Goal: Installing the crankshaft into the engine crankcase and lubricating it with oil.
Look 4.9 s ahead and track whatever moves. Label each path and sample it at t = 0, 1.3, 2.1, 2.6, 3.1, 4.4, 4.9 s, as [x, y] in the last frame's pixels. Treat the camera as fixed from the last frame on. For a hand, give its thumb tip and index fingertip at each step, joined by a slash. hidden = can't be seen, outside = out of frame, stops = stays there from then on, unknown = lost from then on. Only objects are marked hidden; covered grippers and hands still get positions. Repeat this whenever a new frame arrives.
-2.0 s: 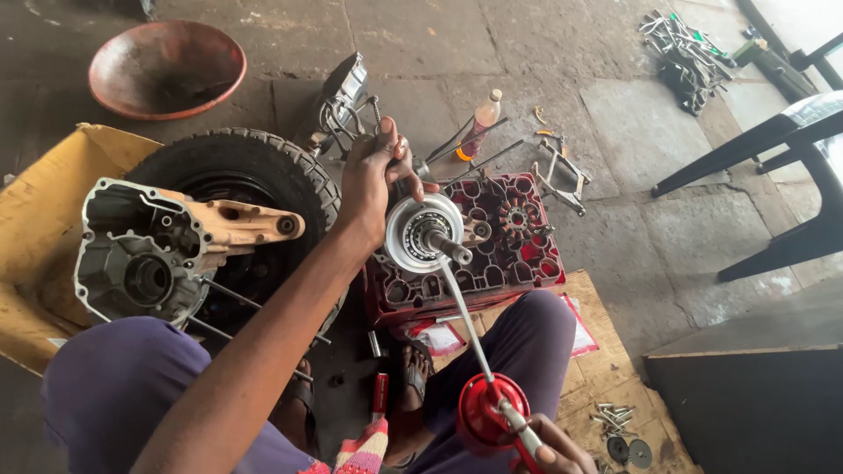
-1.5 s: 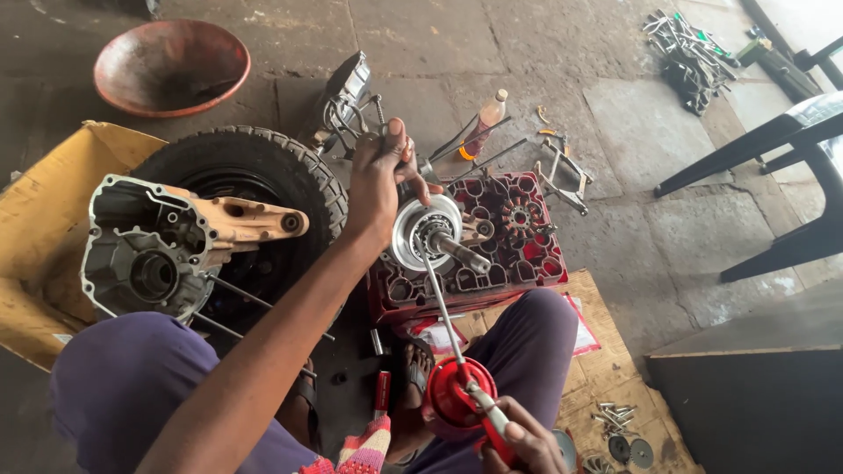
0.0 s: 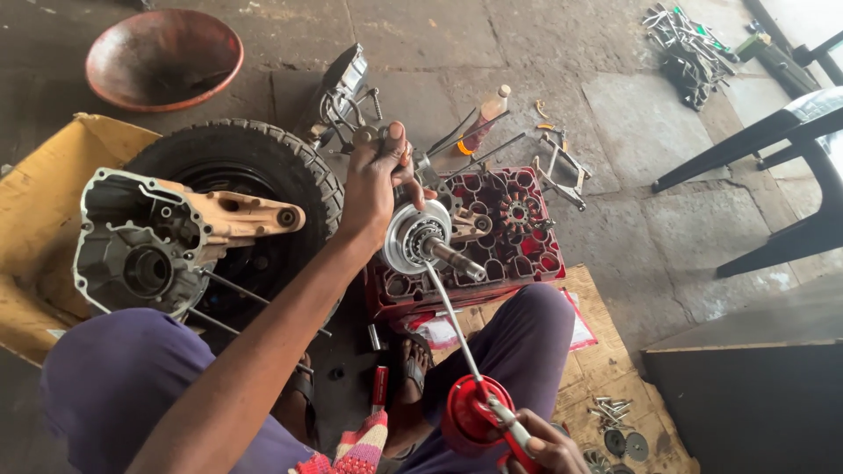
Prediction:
steel crankshaft with connecting rod: [419, 236] [425, 259] [426, 255] [444, 272] [447, 304] [464, 365] [477, 372]
red oil can with long spout: [478, 412] [565, 365] [578, 371] [534, 359] [583, 411] [587, 430] [588, 436]
left hand: [398, 121]/[405, 158] [461, 166]/[448, 206] [456, 161]/[448, 197] [488, 208]/[460, 237] [458, 235]/[438, 274] [477, 319]/[441, 344] [460, 319]/[424, 352]
right hand: [536, 442]/[507, 431] [643, 366]/[617, 352] [670, 379]/[638, 358] [584, 394]/[565, 378] [680, 455]/[630, 421] [694, 472]/[680, 452] unknown

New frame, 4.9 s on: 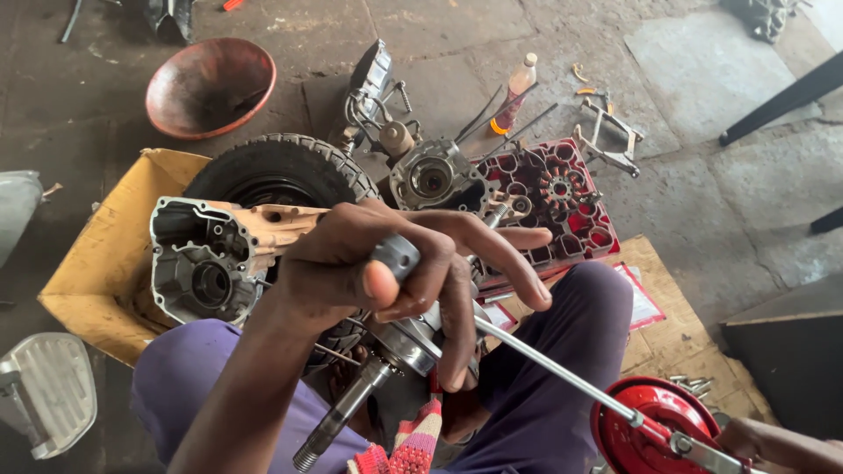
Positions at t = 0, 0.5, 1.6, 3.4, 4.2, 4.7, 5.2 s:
steel crankshaft with connecting rod: [415, 336] [422, 328] [471, 261] [440, 194] [436, 192] stops
red oil can with long spout: [636, 414] [635, 420] [491, 226] hidden hidden [522, 391] [517, 381]
left hand: [365, 281]/[382, 323] [383, 270]/[386, 310] [446, 157]/[444, 209] [364, 150]/[395, 175] [352, 139]/[384, 165] stops

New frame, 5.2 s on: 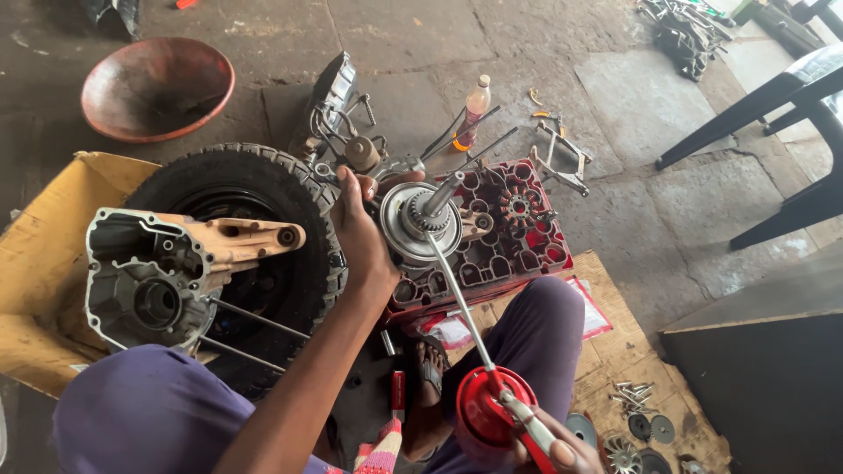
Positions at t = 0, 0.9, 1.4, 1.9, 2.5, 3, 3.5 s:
steel crankshaft with connecting rod: [419, 221] [415, 223] [409, 215] [423, 207] [427, 202] [416, 213] [395, 207]
red oil can with long spout: [495, 409] [519, 408] [500, 411] [500, 382] [500, 342] [506, 338] [489, 319]
left hand: [337, 167]/[364, 190] [344, 170]/[368, 189] [332, 172]/[361, 179] [428, 124]/[445, 167] [452, 137]/[447, 160] [436, 152]/[435, 178] [403, 145]/[407, 179]
right hand: [566, 441]/[515, 407] [591, 438]/[548, 411] [567, 433]/[517, 403] unknown

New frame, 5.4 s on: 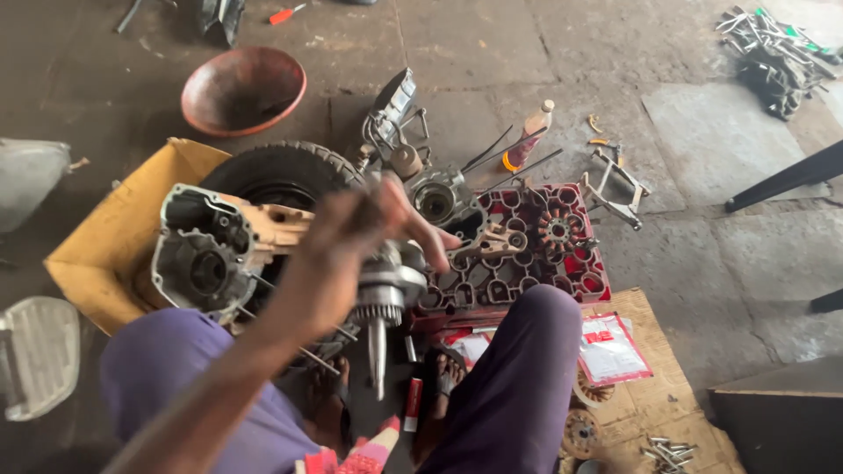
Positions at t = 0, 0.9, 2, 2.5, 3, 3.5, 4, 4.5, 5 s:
steel crankshaft with connecting rod: [386, 276] [443, 307] [441, 176] [432, 174] [429, 175] [428, 184] [428, 184] [435, 192] [433, 188]
left hand: [379, 190]/[409, 236] [493, 255]/[506, 233] [446, 105]/[450, 148] [421, 100]/[428, 142] [423, 104]/[431, 145] [420, 119]/[430, 159] [403, 127]/[415, 167] [422, 130]/[428, 169] [417, 139]/[423, 164]

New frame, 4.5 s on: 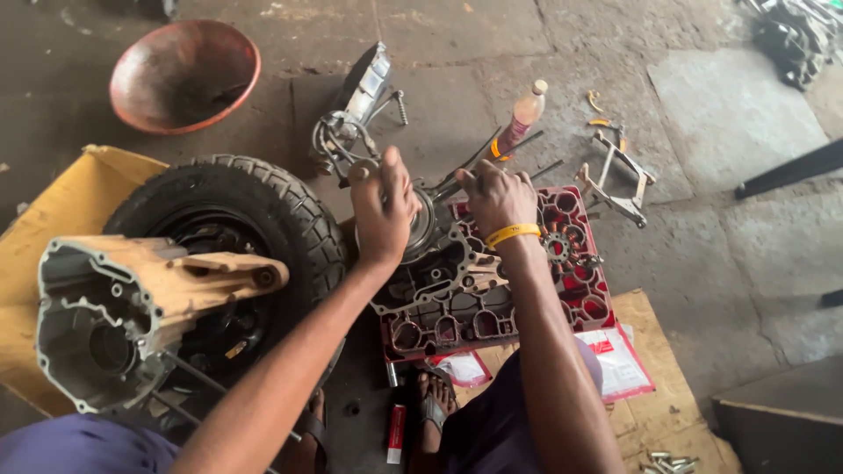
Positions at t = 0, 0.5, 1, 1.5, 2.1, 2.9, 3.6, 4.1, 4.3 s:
left hand: [389, 150]/[402, 192] [385, 159]/[395, 186] [390, 166]/[400, 189] [389, 166]/[398, 172] [390, 170]/[400, 187] [387, 172]/[401, 191] [399, 177]/[409, 193] [400, 178]/[408, 196] [390, 177]/[400, 192]
right hand: [460, 166]/[478, 180] [459, 166]/[472, 180] [459, 169]/[469, 183] [457, 173]/[466, 180] [416, 164]/[456, 190] [405, 162]/[453, 184] [418, 171]/[453, 189] [431, 177]/[473, 195] [440, 154]/[470, 180]

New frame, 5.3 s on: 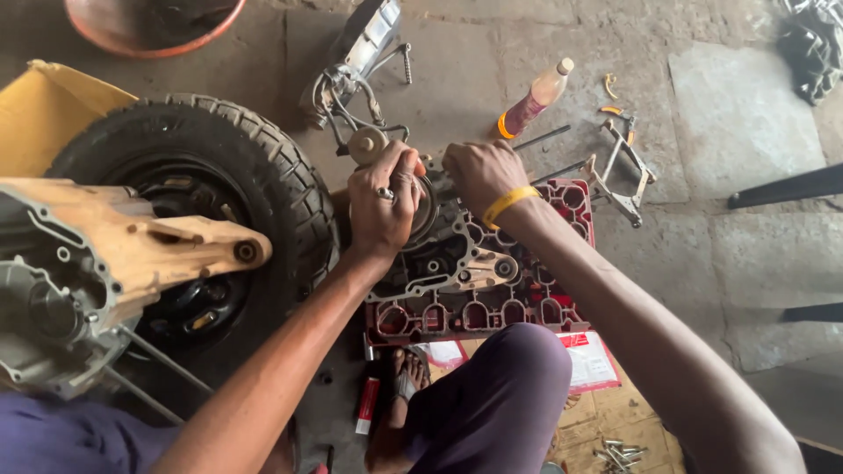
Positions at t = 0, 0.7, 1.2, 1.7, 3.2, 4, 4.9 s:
left hand: [406, 153]/[416, 176] [408, 151]/[417, 173] [407, 156]/[415, 172] [408, 151]/[416, 169] [409, 175]/[410, 152] [397, 124]/[369, 94] [394, 104]/[385, 81]
right hand: [447, 165]/[451, 173] [433, 139]/[469, 177] [435, 141]/[463, 171] [442, 138]/[465, 175] [446, 125]/[456, 128] [462, 106]/[473, 72] [465, 110]/[473, 96]

